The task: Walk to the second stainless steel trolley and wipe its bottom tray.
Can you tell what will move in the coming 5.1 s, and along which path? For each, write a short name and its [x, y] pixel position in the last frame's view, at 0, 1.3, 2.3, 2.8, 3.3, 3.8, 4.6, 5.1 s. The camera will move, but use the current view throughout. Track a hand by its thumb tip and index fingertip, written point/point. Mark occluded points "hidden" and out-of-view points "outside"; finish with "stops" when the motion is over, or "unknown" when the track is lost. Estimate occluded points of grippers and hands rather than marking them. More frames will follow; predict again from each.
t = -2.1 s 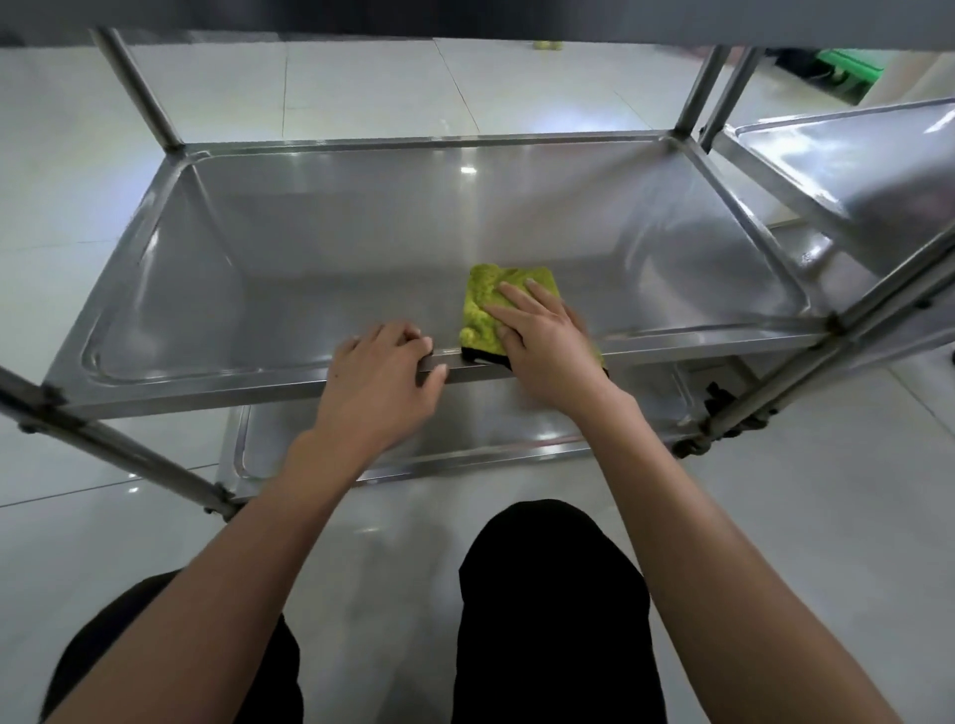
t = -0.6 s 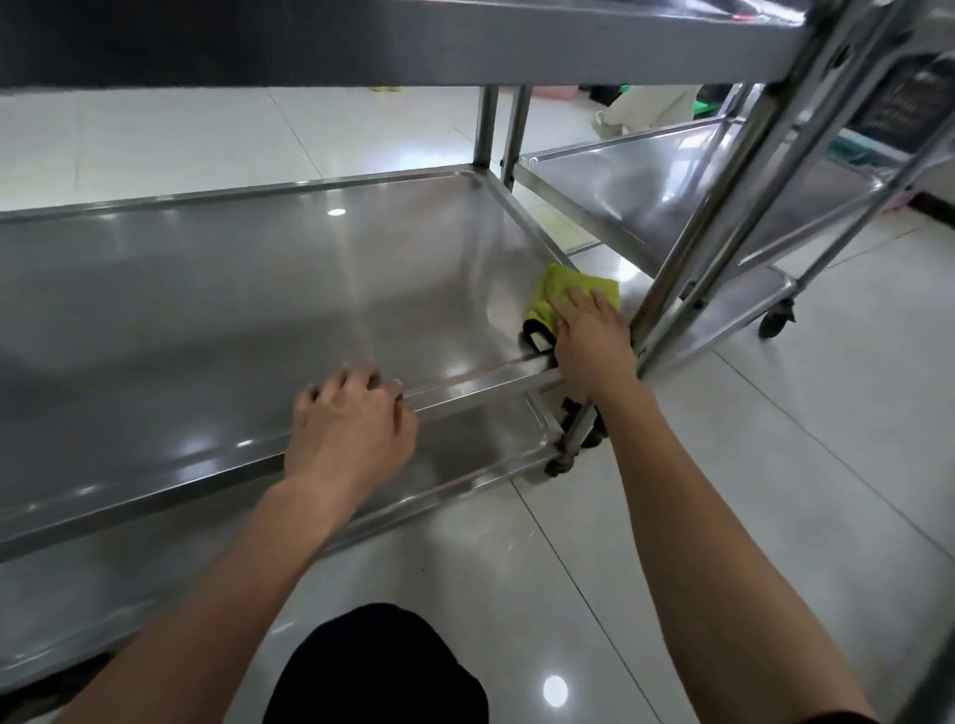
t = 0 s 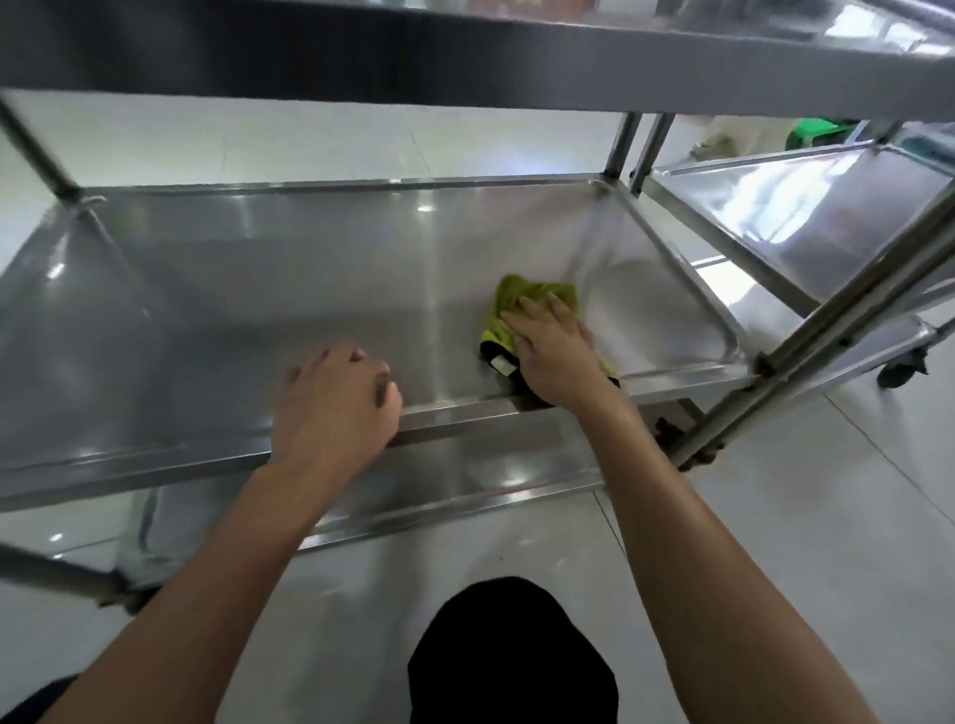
yellow-green cleaning cloth: [527, 321] [669, 282] [417, 289] [540, 273] [657, 256] [641, 343] [478, 372] [461, 375]
left hand: [383, 386]/[383, 384] [522, 359]/[508, 363] [401, 377]/[392, 376] [512, 346]/[505, 345] [515, 357]/[516, 344] [535, 377]/[510, 343] [390, 428]/[380, 399] [393, 418]/[381, 389]
right hand: [520, 335]/[501, 310] [671, 291]/[656, 274] [412, 299]/[391, 288] [540, 281]/[523, 266] [651, 265]/[640, 249] [637, 362]/[619, 340] [449, 406]/[458, 372] [436, 420]/[436, 381]

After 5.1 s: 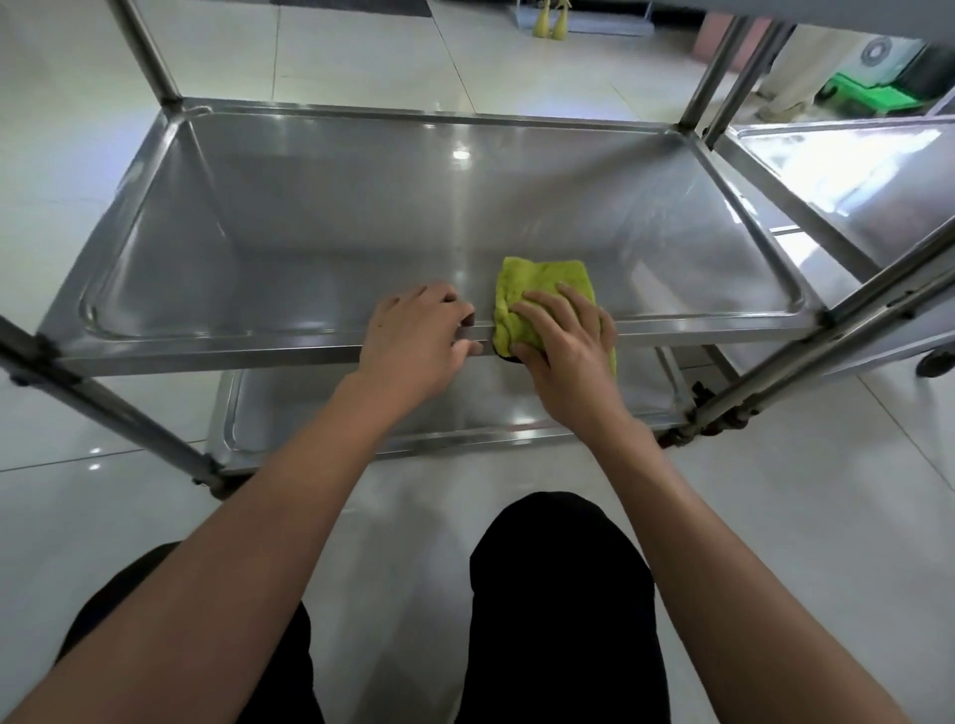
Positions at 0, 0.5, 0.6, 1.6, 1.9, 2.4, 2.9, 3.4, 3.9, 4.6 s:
yellow-green cleaning cloth: [545, 305] [435, 338] [398, 359] [273, 427] [260, 433] [251, 418] [316, 413] [409, 409] [401, 389] [393, 384]
left hand: [479, 339]/[467, 313] [341, 387]/[342, 358] [298, 411]/[304, 392] [233, 482]/[240, 471] [236, 498]/[236, 484] [238, 500]/[237, 461] [274, 482]/[283, 453] [328, 490]/[330, 450] [320, 476]/[323, 438] [311, 479]/[320, 423]
right hand: [518, 345]/[520, 310] [427, 381]/[417, 357] [399, 403]/[386, 382] [281, 434]/[271, 418] [271, 436]/[266, 421] [259, 440]/[235, 417] [316, 439]/[312, 413] [413, 437]/[404, 407] [413, 414]/[393, 384] [387, 410]/[377, 380]

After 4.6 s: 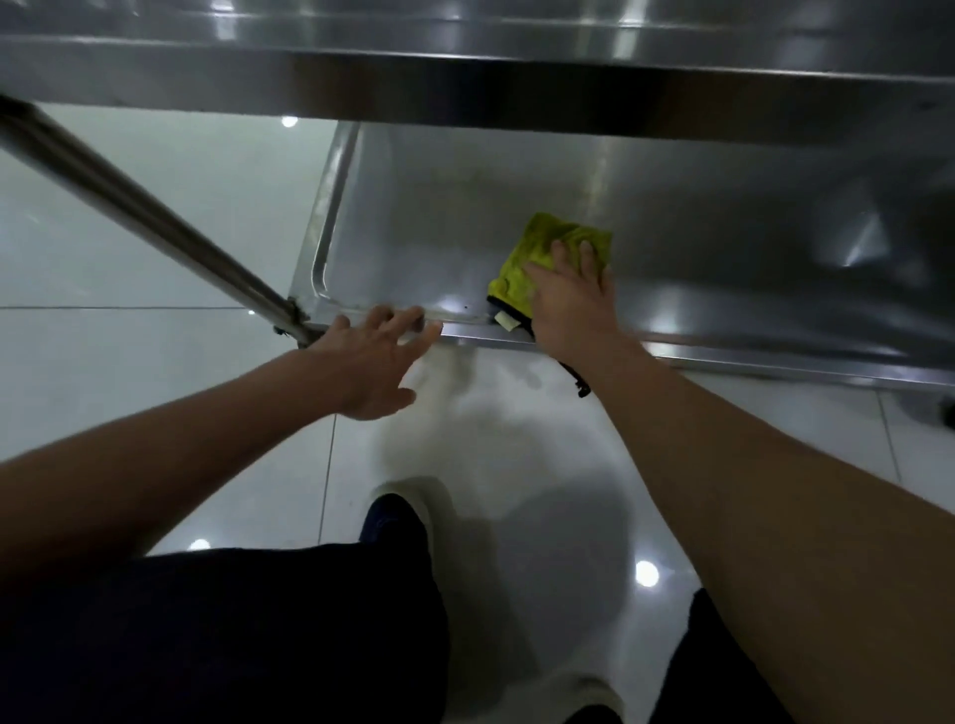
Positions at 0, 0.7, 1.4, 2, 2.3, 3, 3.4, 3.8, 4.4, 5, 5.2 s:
yellow-green cleaning cloth: [548, 269] [630, 276] [579, 266] [388, 227] [380, 223] [671, 235] [720, 235] [628, 211] [387, 182] [616, 193] [660, 211]
left hand: [420, 391]/[438, 313] [424, 391]/[426, 325] [423, 370]/[432, 322] [363, 332]/[369, 318] [369, 330]/[372, 311] [533, 313]/[531, 292] [546, 322]/[539, 291] [436, 289]/[427, 289] [420, 307]/[423, 268] [525, 318]/[527, 279] [570, 339]/[589, 298]
right hand: [533, 308]/[524, 260] [627, 306]/[620, 268] [572, 296]/[566, 262] [387, 267]/[369, 224] [385, 257]/[363, 218] [683, 263]/[668, 227] [716, 259]/[710, 226] [621, 231]/[614, 200] [392, 198]/[365, 176] [622, 214]/[608, 189] [671, 228]/[653, 200]

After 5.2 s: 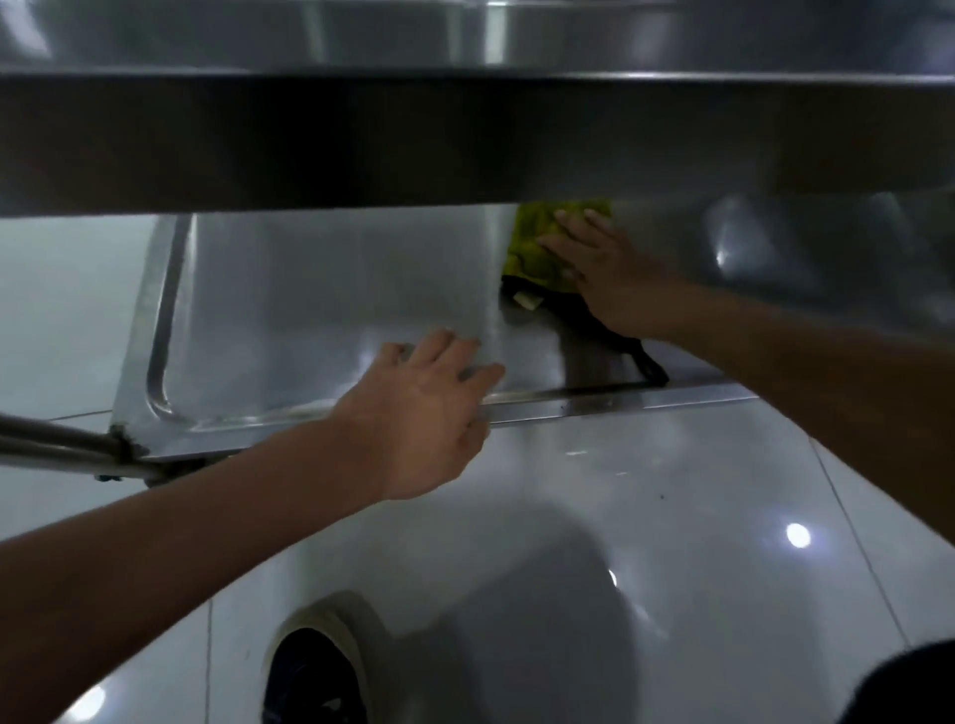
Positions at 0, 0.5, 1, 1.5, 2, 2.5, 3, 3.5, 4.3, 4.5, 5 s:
yellow-green cleaning cloth: [555, 249] [606, 358] [654, 352] [820, 329] [921, 325] [720, 302] [684, 285] [893, 268] [678, 247] [635, 260] [796, 322]
left hand: [484, 418]/[497, 361] [530, 454]/[524, 403] [586, 449]/[577, 395] [735, 417]/[718, 379] [751, 443]/[715, 386] [590, 378]/[589, 355] [626, 367]/[606, 341] [726, 364]/[709, 343] [631, 370]/[608, 347] [608, 382]/[606, 335] [634, 380]/[617, 342]
right hand: [570, 266]/[546, 238] [616, 392]/[593, 366] [644, 376]/[628, 353] [810, 349]/[794, 323] [895, 339]/[882, 314] [694, 327]/[682, 287] [676, 308]/[656, 271] [882, 280]/[868, 253] [658, 269]/[643, 237] [623, 277]/[595, 258] [786, 346]/[769, 317]

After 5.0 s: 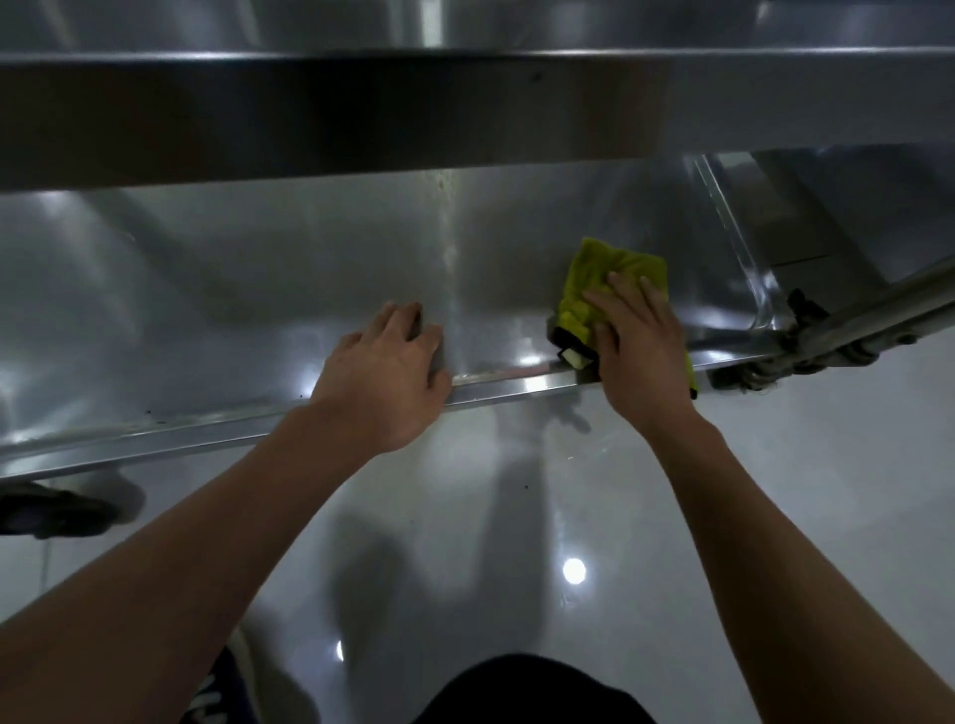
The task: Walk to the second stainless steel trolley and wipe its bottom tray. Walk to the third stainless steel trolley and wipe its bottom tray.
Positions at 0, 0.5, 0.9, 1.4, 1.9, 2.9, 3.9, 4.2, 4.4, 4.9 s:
yellow-green cleaning cloth: [612, 300] [505, 351] [577, 342] [596, 343] [362, 375] hidden hidden hidden hidden hidden
left hand: [444, 368]/[436, 330] [415, 410]/[430, 378] [417, 423]/[427, 382] [407, 447]/[420, 393] [190, 467]/[218, 425] unknown
right hand: [603, 325]/[590, 297] [483, 381]/[475, 358] [565, 371]/[555, 347] [586, 393]/[572, 355] [391, 420]/[353, 377] unknown

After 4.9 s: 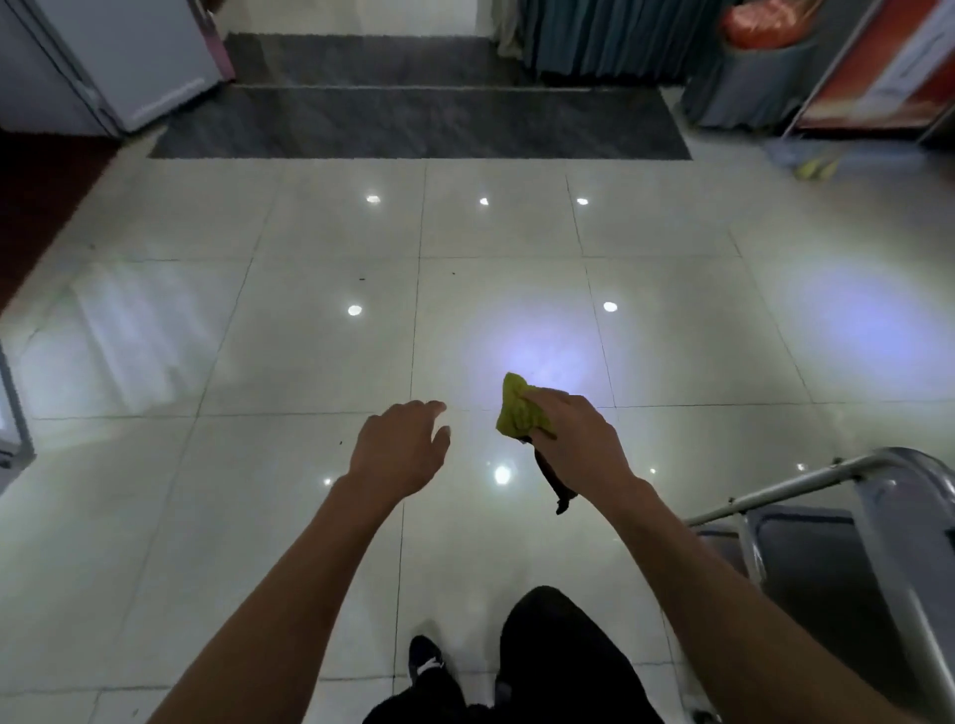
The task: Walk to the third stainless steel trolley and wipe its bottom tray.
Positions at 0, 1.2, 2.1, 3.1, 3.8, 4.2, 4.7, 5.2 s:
yellow-green cleaning cloth: [521, 411] [831, 219] outside outside outside outside [949, 565] outside
left hand: [443, 422]/[440, 399] [783, 190]/[783, 193] outside outside outside outside [953, 533]/outside [949, 528]/outside
right hand: [544, 432]/[522, 403] [835, 226]/[837, 211] outside outside outside [948, 540]/outside [938, 553]/[952, 570] [950, 563]/outside

